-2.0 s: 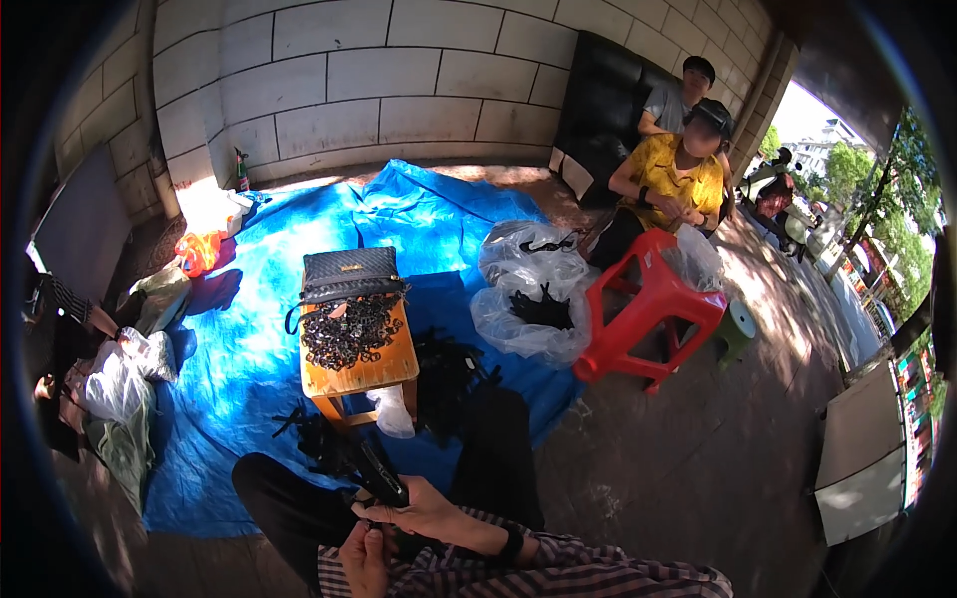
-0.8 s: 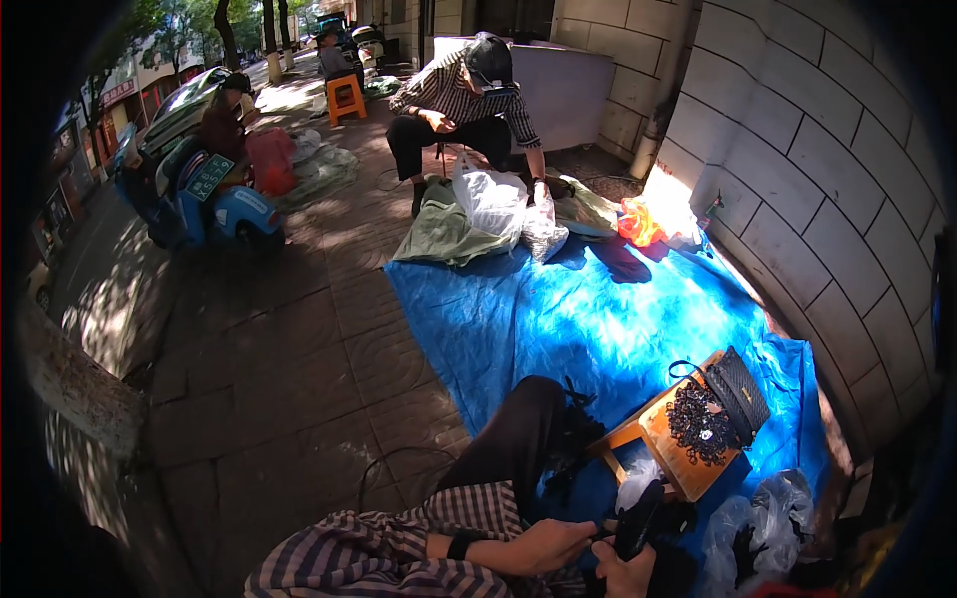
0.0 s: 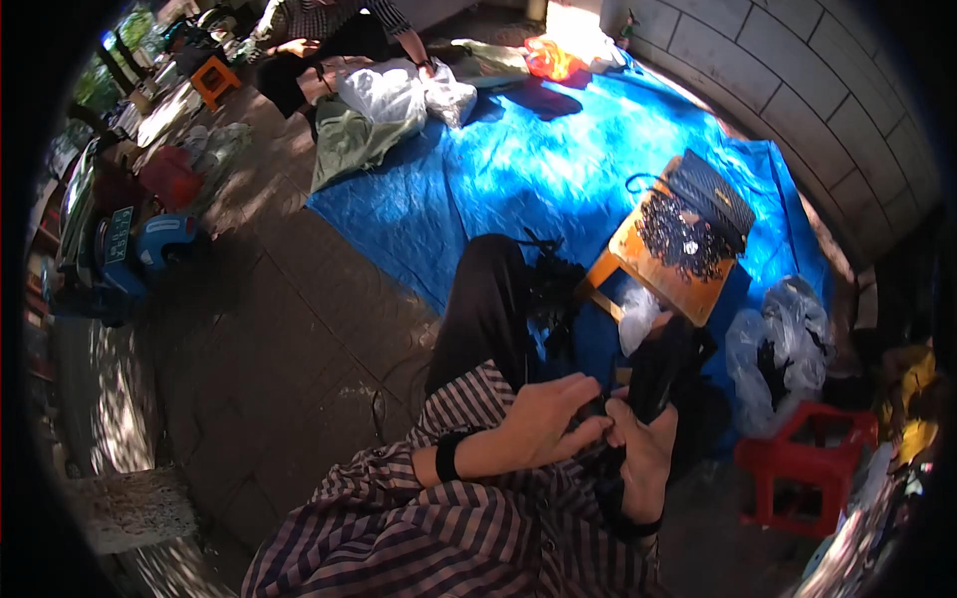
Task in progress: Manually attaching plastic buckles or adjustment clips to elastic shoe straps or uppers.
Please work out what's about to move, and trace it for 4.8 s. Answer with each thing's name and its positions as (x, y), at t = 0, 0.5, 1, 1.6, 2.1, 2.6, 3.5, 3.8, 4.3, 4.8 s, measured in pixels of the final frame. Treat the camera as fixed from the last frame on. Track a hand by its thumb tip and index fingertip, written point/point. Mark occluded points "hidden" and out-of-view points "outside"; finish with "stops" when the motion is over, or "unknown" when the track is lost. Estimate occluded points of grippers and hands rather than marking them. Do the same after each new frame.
bundle of black straps: (655, 381) (659, 386) (654, 384) (654, 391) (626, 373) (598, 380) (611, 394) (654, 380) (661, 377) (639, 356)
black strap with buckle: (601, 407) (599, 400) (602, 398) (601, 399) (589, 377) (585, 386) (579, 403) (594, 408) (600, 405) (586, 376)
left hand: (602, 422)/(593, 398) (601, 427)/(591, 400) (582, 408)/(595, 395) (588, 410)/(586, 404) (572, 409)/(594, 394) (571, 417)/(570, 417) (579, 420)/(574, 429) (581, 413)/(595, 422) (589, 412)/(594, 425) (573, 388)/(575, 402)
right hand: (611, 404)/(618, 401) (615, 413)/(615, 407) (603, 412)/(616, 399) (600, 407)/(612, 399) (601, 399)/(606, 385) (576, 414)/(581, 390) (595, 411)/(610, 388) (616, 392)/(628, 379) (632, 389)/(631, 386) (609, 368)/(601, 370)

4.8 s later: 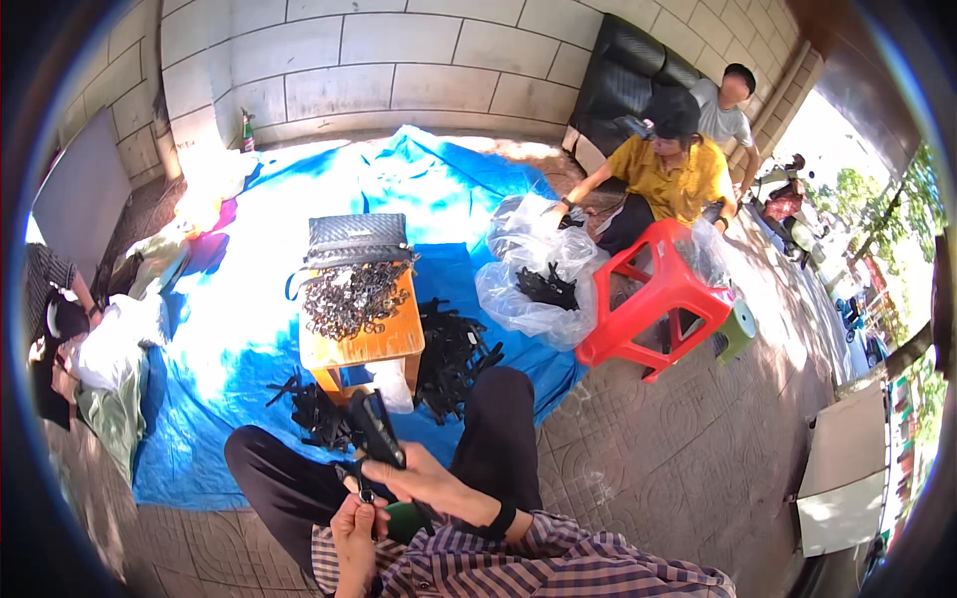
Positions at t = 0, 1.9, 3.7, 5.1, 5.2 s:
bundle of black straps: (380, 438) (356, 451) (379, 452) (443, 427) (444, 423)
left hand: (366, 503)/(381, 507) (352, 463)/(349, 451) (360, 504)/(360, 486) (361, 475)/(360, 476) (365, 479)/(363, 480)
right hand: (366, 470)/(368, 473) (369, 487)/(372, 455) (374, 491)/(387, 498) (439, 419)/(433, 427) (438, 420)/(433, 428)

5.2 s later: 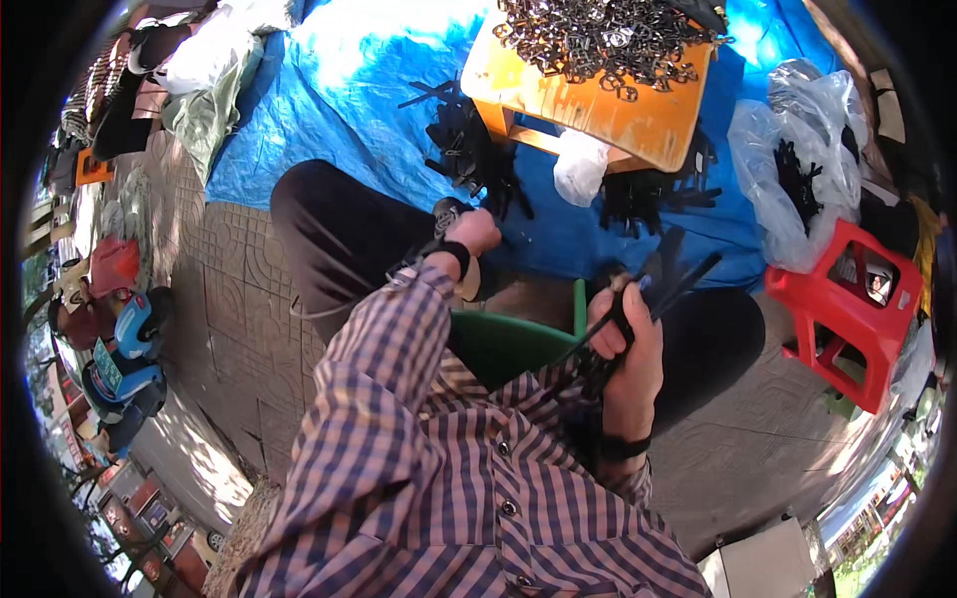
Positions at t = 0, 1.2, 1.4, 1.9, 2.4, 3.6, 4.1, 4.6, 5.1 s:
bundle of black straps: (636, 303) (668, 298) (669, 324) (682, 92) (669, 162) (570, 352) (569, 351) (610, 341) (613, 359)
short black strap: hidden (558, 231) (555, 260) (480, 319) (456, 306) (478, 351) (460, 337) (478, 350) (509, 384)
small metal buckle: hidden hidden hidden hidden hidden (498, 369) (480, 361) (530, 344) (528, 371)
left hand: (477, 243)/(474, 241) (550, 236)/(553, 217) (530, 294)/(553, 237) (453, 352)/(481, 300) (457, 331)/(457, 309) (473, 372)/(472, 355) (475, 361)/(463, 345) (470, 366)/(480, 349) (488, 388)/(503, 382)
right hand: (631, 294)/(615, 294) (674, 289)/(657, 299) (681, 294)/(666, 287) (654, 100)/(669, 97) (615, 172)/(620, 177) (510, 377)/(505, 366) (506, 383)/(511, 368) (542, 350)/(549, 337) (540, 377)/(543, 357)

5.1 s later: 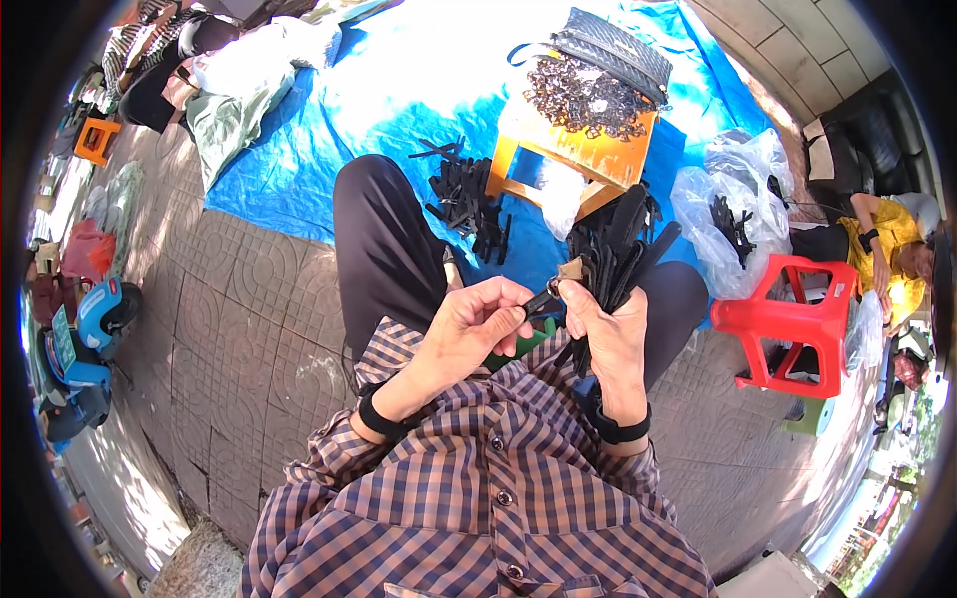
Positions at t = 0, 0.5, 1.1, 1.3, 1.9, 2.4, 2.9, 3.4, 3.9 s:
bundle of black straps: (613, 266) (590, 265) (609, 288) (606, 289) (606, 294) (605, 290) (587, 272) (584, 264) (581, 266)
short black strap: (537, 303) (516, 298) (515, 322) (513, 323) (515, 329) (514, 321) (524, 348) (516, 345) (506, 345)
small metal buckle: (553, 287) (507, 302) (518, 321) (519, 320) (515, 329) (524, 317) (528, 332) (529, 324) (521, 323)
left hand: (521, 307)/(531, 306) (509, 310)/(515, 292) (528, 325)/(523, 311) (525, 330)/(523, 316) (529, 335)/(519, 319) (525, 329)/(517, 313) (513, 313)/(527, 325) (522, 323)/(519, 315) (512, 323)/(514, 316)
right hand: (564, 287)/(563, 278) (546, 297)/(545, 286) (555, 298)/(561, 271) (559, 296)/(566, 297) (558, 298)/(564, 263) (557, 296)/(565, 263) (540, 298)/(543, 279) (534, 293)/(538, 275) (534, 298)/(535, 285)

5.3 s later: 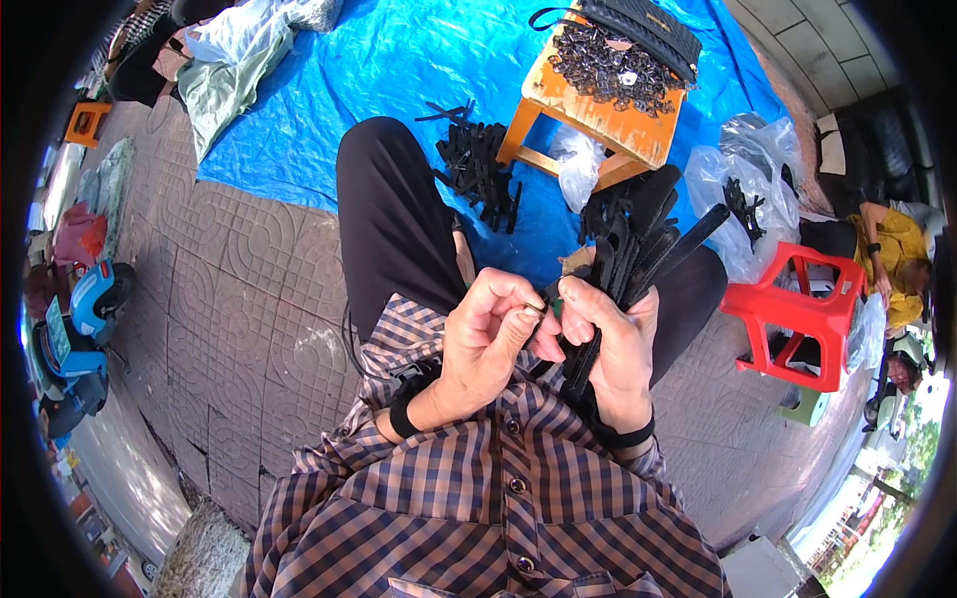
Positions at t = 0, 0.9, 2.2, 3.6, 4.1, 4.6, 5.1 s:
bundle of black straps: (628, 266) (641, 275) (632, 284) (677, 291) (603, 263) (613, 260) (625, 261)
short black strap: (544, 303) (552, 302) (542, 297) (545, 332) (558, 287) (554, 312) (560, 295)
small metal buckle: (535, 308) (543, 312) (532, 302) (577, 305) (561, 284) (560, 314) (544, 303)
left hand: (533, 311)/(535, 302) (535, 320)/(531, 306) (534, 308)/(521, 297) (539, 304)/(571, 318) (535, 296)/(527, 290) (533, 308)/(537, 300) (537, 308)/(537, 308)
right hand: (571, 281)/(571, 273) (576, 290)/(583, 284) (566, 293)/(563, 283) (595, 307)/(628, 273) (577, 282)/(561, 287) (580, 294)/(571, 281) (602, 268)/(590, 268)

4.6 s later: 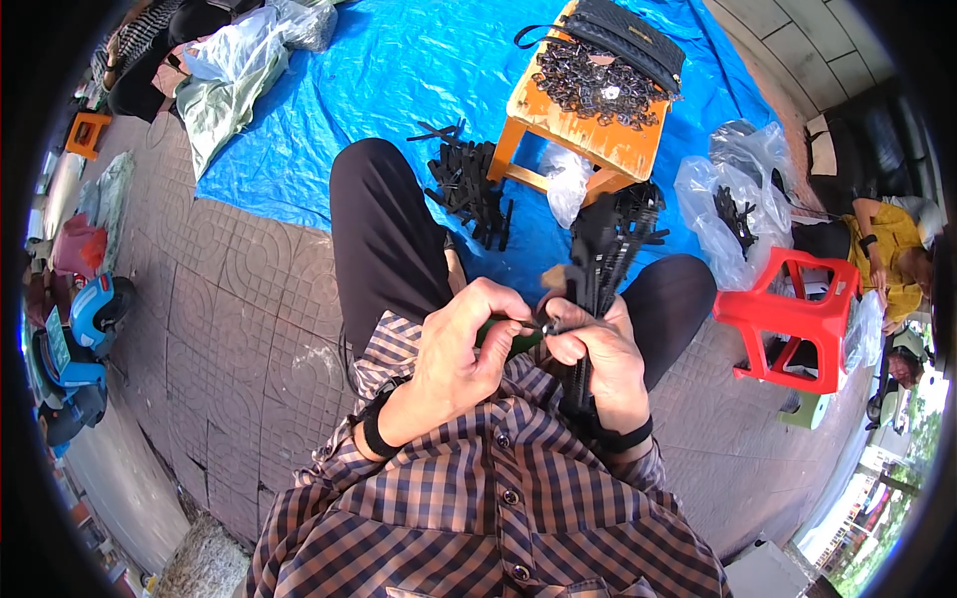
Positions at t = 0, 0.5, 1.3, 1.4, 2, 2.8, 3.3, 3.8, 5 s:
bundle of black straps: (595, 272) (607, 272) (617, 261) (616, 261) (622, 292) (575, 279) (570, 278) (564, 293) (560, 280)
short black strap: (538, 324) (544, 308) (556, 313) (556, 312) (536, 291) (529, 302) (516, 312) (529, 323) (508, 332)
small metal buckle: (544, 326) (529, 316) (542, 325) (540, 324) (530, 306) (522, 318) (514, 317) (528, 325) hidden
left hand: (518, 321)/(520, 313) (521, 321)/(521, 321) (536, 331)/(549, 348) (536, 331)/(549, 345) (522, 318)/(539, 317) (514, 318)/(523, 306) (504, 313)/(518, 295) (505, 323)/(523, 310) (511, 345)/(511, 334)
right hand: (563, 307)/(555, 294) (584, 281)/(574, 280) (565, 267)/(571, 268) (563, 267)/(568, 269) (555, 303)/(567, 293) (527, 330)/(533, 273) (517, 324)/(531, 282) (535, 329)/(544, 282) (522, 311)/(531, 279)

